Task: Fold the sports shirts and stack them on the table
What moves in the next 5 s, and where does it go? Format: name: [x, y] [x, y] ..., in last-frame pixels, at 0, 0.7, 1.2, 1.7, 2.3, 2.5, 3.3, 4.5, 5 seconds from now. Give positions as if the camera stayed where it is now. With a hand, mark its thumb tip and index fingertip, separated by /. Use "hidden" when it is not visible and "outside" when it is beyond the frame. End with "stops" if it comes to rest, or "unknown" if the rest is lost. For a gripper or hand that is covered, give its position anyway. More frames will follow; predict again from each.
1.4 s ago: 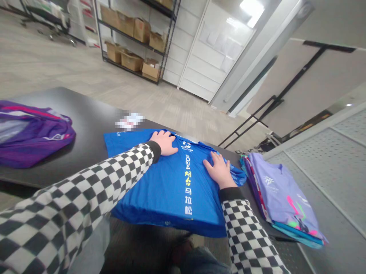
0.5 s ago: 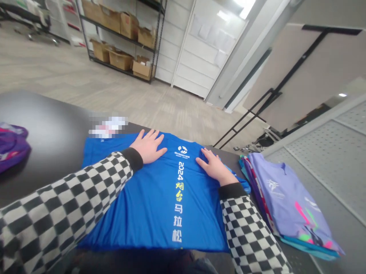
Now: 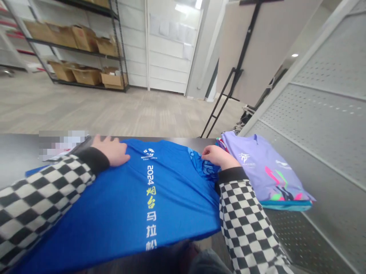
blue sports shirt: [140, 196] [150, 200] [153, 202] [159, 194] [150, 192] [145, 190] [144, 196] [166, 195] [174, 194]
left hand: [131, 155]/[128, 149] [184, 165]/[181, 152] [184, 164]/[181, 152] [163, 150]/[163, 147] [64, 184]/[68, 167] [62, 181]/[69, 165] [20, 178]/[21, 181] [130, 158]/[133, 154] [140, 161]/[141, 157]
right hand: [203, 158]/[202, 158] [213, 142]/[211, 143] [197, 144]/[195, 139] [184, 152]/[182, 150] [183, 151]/[180, 152] [183, 151]/[180, 151] [169, 226]/[166, 213] [191, 182]/[187, 169] [159, 197]/[152, 190]

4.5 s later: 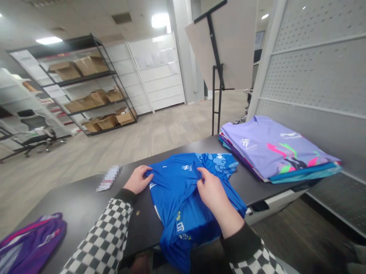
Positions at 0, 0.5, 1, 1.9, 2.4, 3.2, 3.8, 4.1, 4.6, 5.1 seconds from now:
blue sports shirt: [189, 196] [194, 194] [185, 190] [188, 193] [187, 198] [192, 192] [190, 195] [189, 196] [186, 195] [182, 190]
left hand: [151, 173]/[153, 170] [159, 174]/[159, 170] [163, 174]/[162, 164] [164, 174]/[162, 163] [163, 175]/[162, 164] [190, 188]/[189, 175] [191, 183]/[188, 167] [191, 179]/[187, 165] [184, 167]/[182, 155] [159, 167]/[159, 159]
right hand: [202, 178]/[197, 168] [179, 197]/[173, 193] [174, 210]/[171, 206] [179, 240]/[184, 245] [159, 269]/[163, 248] [167, 244]/[174, 255] [169, 243]/[176, 259] [179, 244]/[194, 259] [190, 245]/[198, 256] [184, 235]/[201, 252]

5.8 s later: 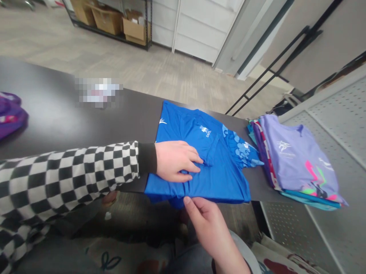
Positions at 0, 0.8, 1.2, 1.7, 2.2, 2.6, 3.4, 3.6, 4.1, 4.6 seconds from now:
blue sports shirt: [201, 156] [198, 155] [199, 155] [198, 156] [197, 159] [197, 157] [177, 155] [179, 158] [184, 159] [177, 148]
left hand: [191, 177]/[199, 177] [179, 183]/[182, 167] [170, 192]/[184, 168] [180, 149]/[189, 138] [183, 128]/[187, 118] [183, 128]/[185, 118] [173, 116]/[182, 116] [178, 119]/[181, 117] [177, 140]/[186, 130] [213, 189]/[220, 183]
right hand: [184, 196]/[189, 219] [193, 199]/[190, 214] [200, 199]/[196, 212] [193, 210]/[190, 195] [220, 191]/[220, 173] [252, 158]/[254, 173] [155, 160]/[160, 156] [175, 139]/[174, 133] [193, 123]/[193, 115] [191, 123]/[189, 114]

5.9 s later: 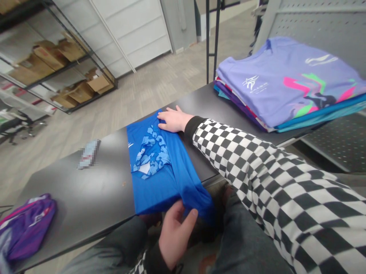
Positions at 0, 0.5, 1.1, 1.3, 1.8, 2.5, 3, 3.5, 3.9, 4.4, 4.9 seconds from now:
left hand: [198, 209]/[193, 204] [167, 204]/[163, 204] [143, 159]/[141, 157] [134, 152]/[134, 154] [142, 159]/[145, 156] [131, 172]/[136, 170] [145, 166]/[145, 167] [144, 166]/[146, 163] [140, 166]/[141, 158] [182, 204]/[182, 214] [181, 201]/[179, 207]
right hand: [159, 126]/[157, 121] [159, 125]/[157, 121] [160, 122]/[155, 114] [160, 123]/[155, 113] [158, 125]/[158, 118] [157, 115]/[161, 118] [168, 116]/[166, 118] [164, 120]/[164, 120] [162, 123]/[164, 120] stops

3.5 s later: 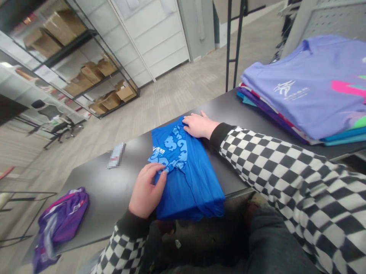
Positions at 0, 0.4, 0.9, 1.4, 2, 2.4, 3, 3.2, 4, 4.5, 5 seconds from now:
left hand: [165, 172]/[167, 169] [161, 172]/[162, 164] [204, 219]/[203, 229] [203, 214]/[199, 220] [209, 215]/[200, 227] [221, 239]/[216, 252] [242, 214]/[238, 201] [246, 237]/[260, 227] [190, 211]/[199, 206] [230, 204]/[227, 178] [175, 192]/[174, 170]

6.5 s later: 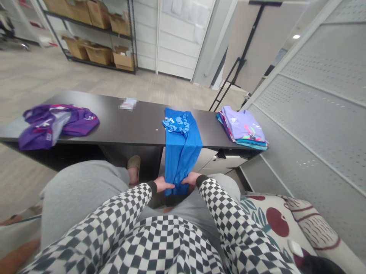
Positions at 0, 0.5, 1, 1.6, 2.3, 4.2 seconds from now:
blue sports shirt: [182, 151] [182, 161] [182, 164] [184, 158] [183, 138] [180, 149]
left hand: [176, 187]/[175, 179] [175, 188]/[177, 185] [172, 207]/[162, 182] [159, 191]/[175, 190] [173, 106]/[169, 110] [162, 123]/[166, 126]
right hand: [181, 183]/[181, 178] [197, 184]/[190, 183] [197, 213]/[198, 195] [207, 195]/[201, 190] [190, 107]/[190, 110] [202, 136]/[201, 136]

